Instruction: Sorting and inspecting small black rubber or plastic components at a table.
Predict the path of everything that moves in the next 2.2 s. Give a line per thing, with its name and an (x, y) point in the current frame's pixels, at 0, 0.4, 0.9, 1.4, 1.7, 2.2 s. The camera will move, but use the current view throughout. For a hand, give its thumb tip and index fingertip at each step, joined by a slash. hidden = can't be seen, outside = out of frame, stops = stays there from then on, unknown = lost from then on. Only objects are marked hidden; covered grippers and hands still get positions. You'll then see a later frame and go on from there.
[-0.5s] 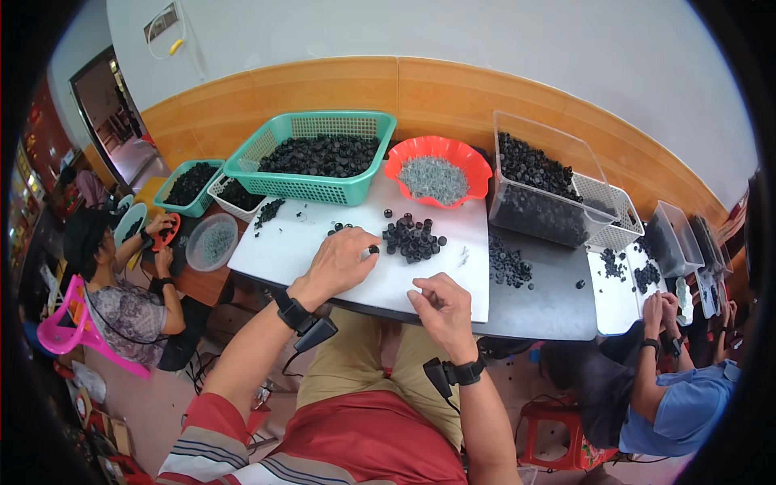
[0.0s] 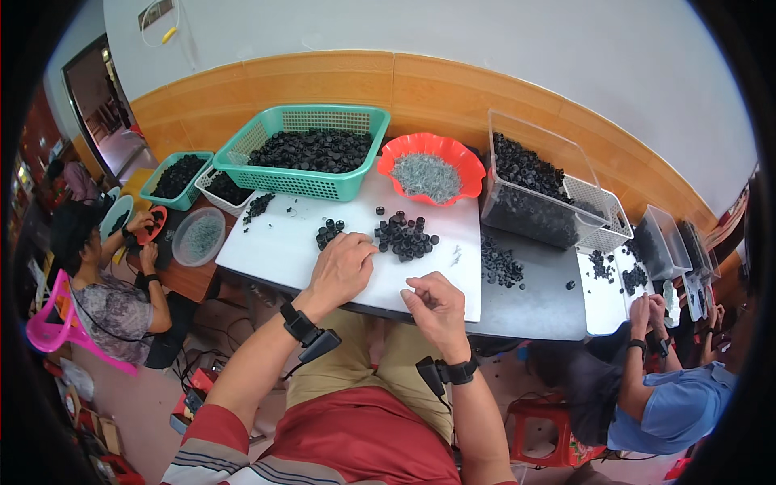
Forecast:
small black plastic cap: hidden hidden (434, 241) (432, 242) (432, 243) (389, 291)
left hand: (367, 257)/(373, 251) (369, 257)/(374, 250) (371, 258)/(376, 253) (376, 264)/(379, 255) (379, 264)/(379, 251) (379, 286)/(389, 284)
right hand: (404, 294)/(407, 282) (420, 280)/(423, 268) (430, 249)/(426, 229) (430, 248)/(428, 234) (432, 252)/(434, 238) (381, 297)/(388, 281)

